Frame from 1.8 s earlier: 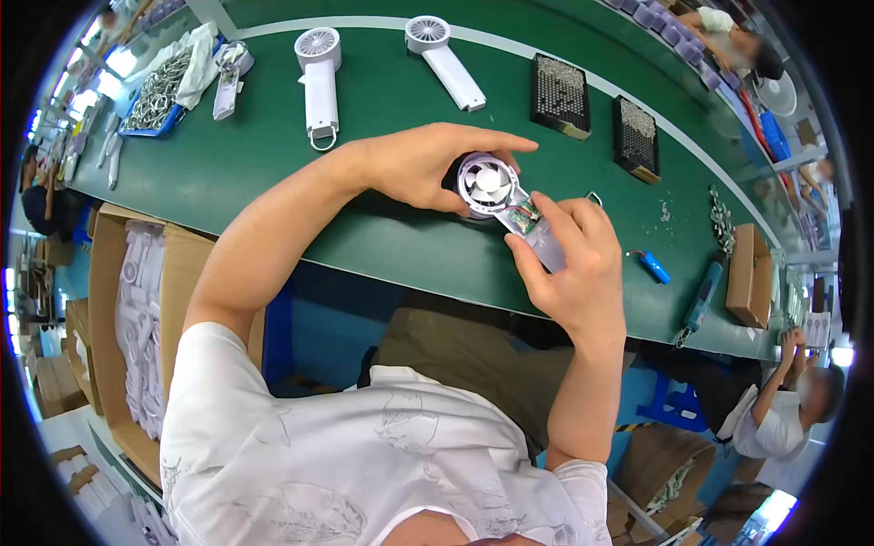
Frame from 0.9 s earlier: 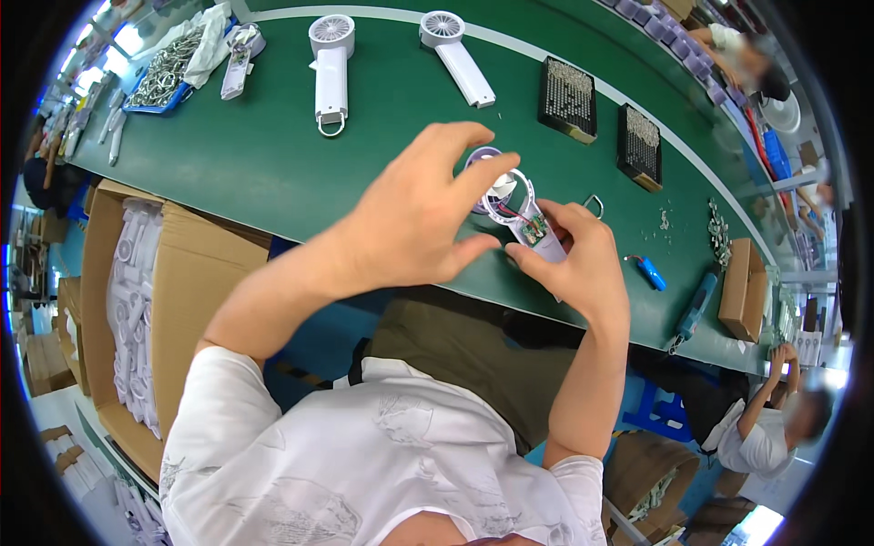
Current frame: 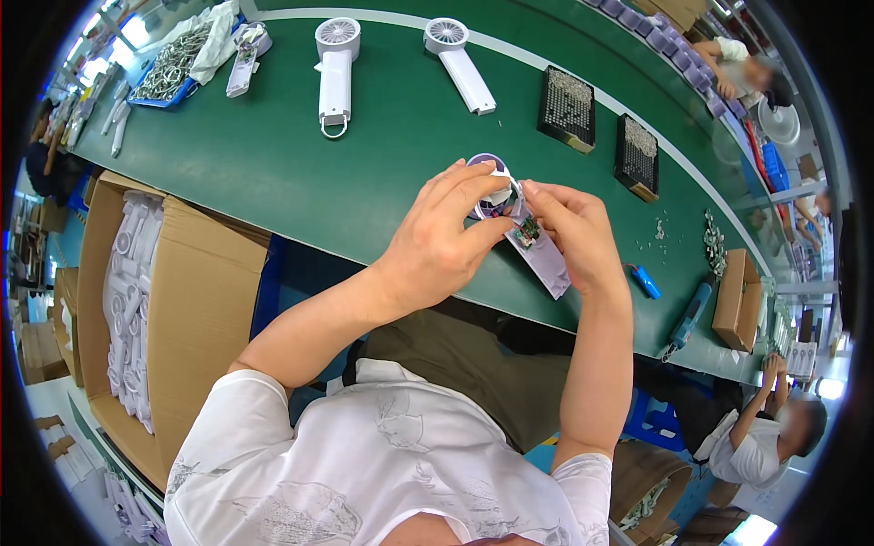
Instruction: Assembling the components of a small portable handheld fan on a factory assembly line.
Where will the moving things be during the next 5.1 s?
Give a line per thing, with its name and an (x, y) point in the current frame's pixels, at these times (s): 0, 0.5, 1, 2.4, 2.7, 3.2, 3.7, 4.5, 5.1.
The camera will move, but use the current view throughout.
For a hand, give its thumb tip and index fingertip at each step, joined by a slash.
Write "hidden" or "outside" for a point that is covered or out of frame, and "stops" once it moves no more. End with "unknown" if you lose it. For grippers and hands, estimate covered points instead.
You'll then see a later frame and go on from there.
partly assembled lavender handheld fan with exposed blades and circuit board: (519, 225) (518, 225) (519, 227) (518, 220) (511, 218) (511, 207) (506, 210) stops
left hand: (495, 233)/(504, 221) (496, 236)/(501, 223) (494, 242)/(501, 228) (487, 235)/(506, 207) (465, 209)/(528, 126) (475, 210)/(521, 137) (472, 215)/(525, 142) (474, 212)/(529, 153) (475, 207)/(514, 173)
right hand: (531, 182)/(516, 191) (519, 183)/(509, 189) (529, 192)/(532, 171) (514, 252)/(536, 201) (509, 248)/(532, 206) (502, 231)/(527, 190) (495, 238)/(522, 197) (520, 216)/(528, 189) (522, 207)/(528, 199)

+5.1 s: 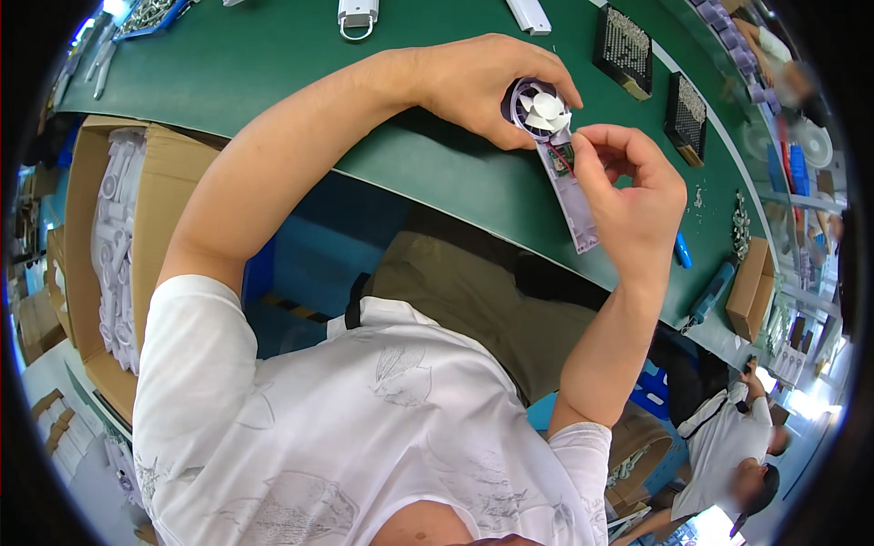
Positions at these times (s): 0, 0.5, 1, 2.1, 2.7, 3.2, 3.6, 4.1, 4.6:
partly assembled lavender handheld fan with exposed blades and circuit board: (553, 142) (553, 143) (553, 142) (556, 140) (549, 140) (577, 165) stops
left hand: (520, 135)/(568, 104) (519, 135)/(567, 106) (517, 136)/(572, 103) (513, 144)/(599, 66) (508, 143)/(593, 93) (536, 165)/(630, 107) (535, 164)/(631, 113) stops
right hand: (579, 143)/(586, 135) (566, 157)/(581, 116) (544, 171)/(591, 131) (545, 166)/(570, 143) (548, 186)/(586, 149) (576, 213)/(603, 179) (573, 215)/(598, 182) (567, 212)/(593, 180) (620, 187)/(631, 166)

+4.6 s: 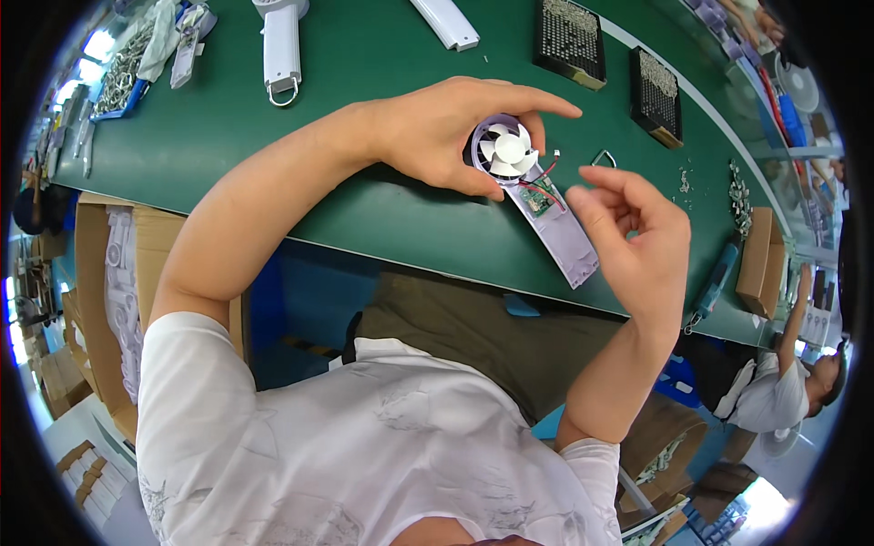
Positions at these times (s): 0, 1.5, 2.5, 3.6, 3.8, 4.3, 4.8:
partly assembled lavender handheld fan with exposed blades and circuit board: (526, 186) (533, 188) (540, 183) stops
left hand: (490, 189)/(580, 113) (494, 182)/(578, 112) (509, 188)/(576, 119) (511, 195)/(553, 154) (510, 196)/(540, 158) (518, 209)/(539, 162) (529, 212)/(533, 161)
right hand: (582, 196)/(593, 169) (576, 191)/(573, 178) (560, 201)/(560, 191) (568, 195)/(570, 186) (562, 200)/(566, 188) (565, 198)/(567, 185) (572, 200)/(567, 182)

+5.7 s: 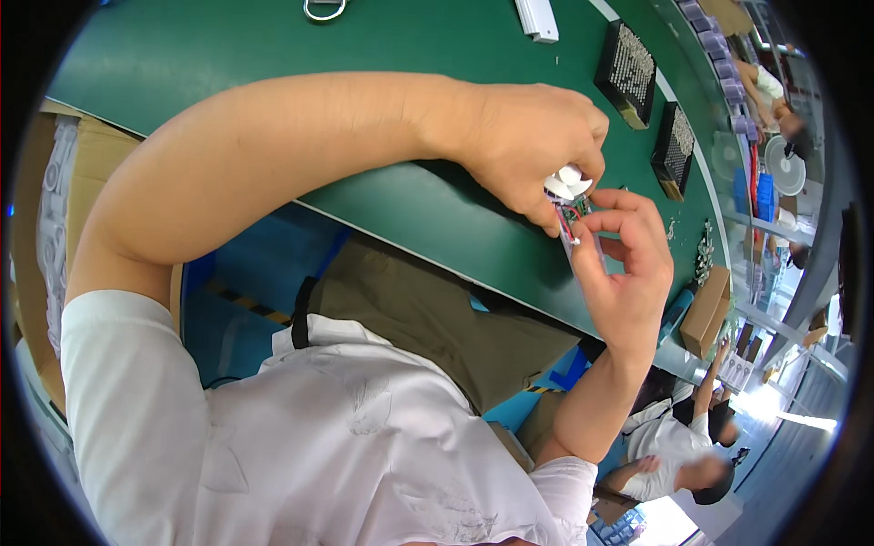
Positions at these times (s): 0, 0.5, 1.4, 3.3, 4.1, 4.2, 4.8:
right hand: (581, 229)/(589, 219) (567, 244)/(586, 225) (565, 246)/(582, 227) (561, 250)/(583, 226) (610, 227)/(616, 216) (604, 230)/(611, 221) (584, 232)/(581, 224)

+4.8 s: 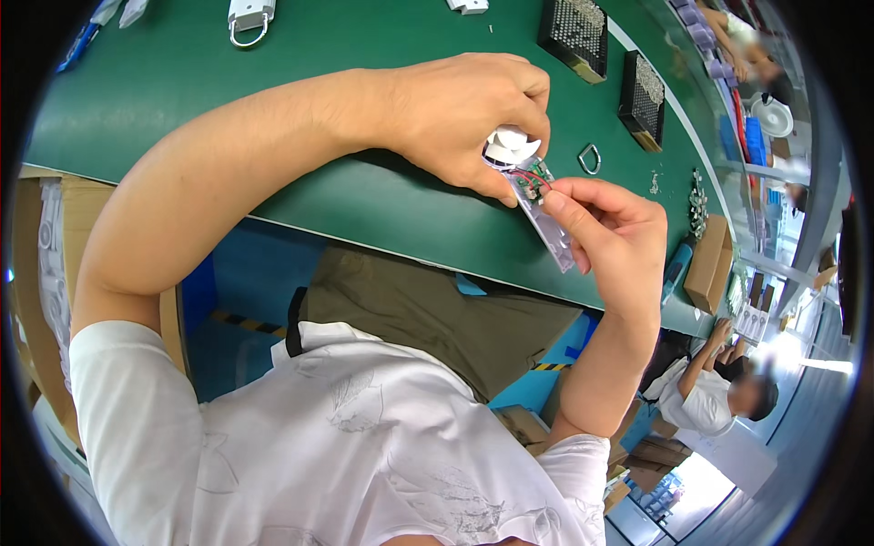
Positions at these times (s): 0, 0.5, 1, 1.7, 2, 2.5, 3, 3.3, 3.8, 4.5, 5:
partly assembled lavender handheld fan with exposed blades and circuit board: (524, 173) (529, 171) (529, 171) (530, 172) (532, 172) (530, 170) (521, 171) (519, 171) (510, 167) stops
left hand: (500, 192)/(531, 151) (500, 188)/(532, 150) (500, 187)/(532, 150) (502, 188)/(533, 149) (503, 188)/(534, 152) (502, 187)/(531, 150) (499, 192)/(531, 152) (500, 188)/(529, 150) (490, 180)/(523, 152) (487, 174)/(522, 148) (487, 189)/(522, 150)
right hand: (551, 198)/(548, 191) (551, 193)/(549, 186) (544, 194)/(547, 192) (546, 194)/(553, 183) (548, 194)/(552, 179) (543, 191)/(546, 177) (538, 194)/(541, 172) (522, 192)/(545, 162) (519, 178)/(540, 163) (513, 176)/(524, 161) (535, 218)/(579, 168)

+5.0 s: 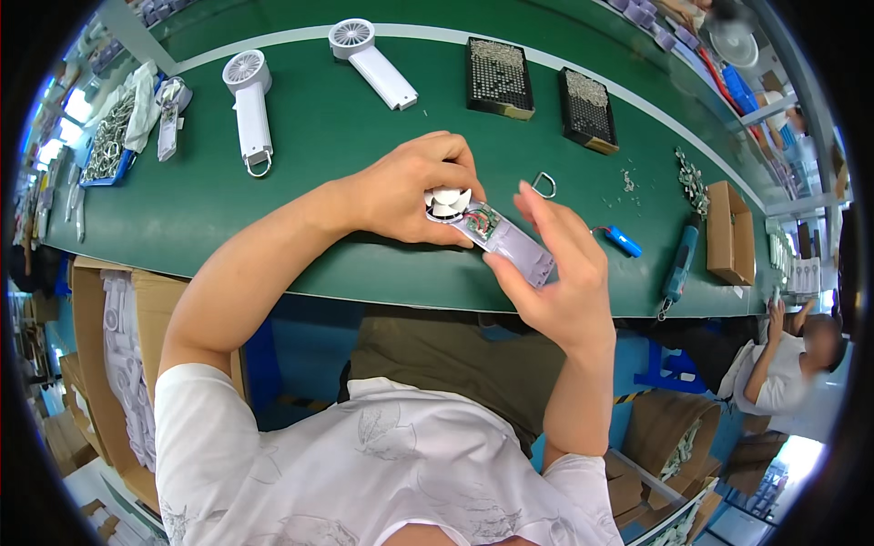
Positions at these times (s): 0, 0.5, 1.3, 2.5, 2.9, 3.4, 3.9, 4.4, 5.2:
partly assembled lavender handheld fan with exposed blades and circuit board: (474, 220) (472, 220) (467, 215) (466, 214) (465, 213) (464, 213) (458, 211) (454, 254) (456, 259)
left hand: (462, 242)/(479, 201) (459, 242)/(479, 201) (429, 228)/(489, 122) (430, 223)/(483, 143) (432, 222)/(483, 143) (427, 218)/(481, 141) (423, 229)/(422, 249) (437, 299)/(496, 293) (472, 335)/(495, 316)
right hand: (499, 253)/(516, 198) (482, 258)/(503, 212) (471, 256)/(498, 220) (467, 255)/(496, 220) unknown

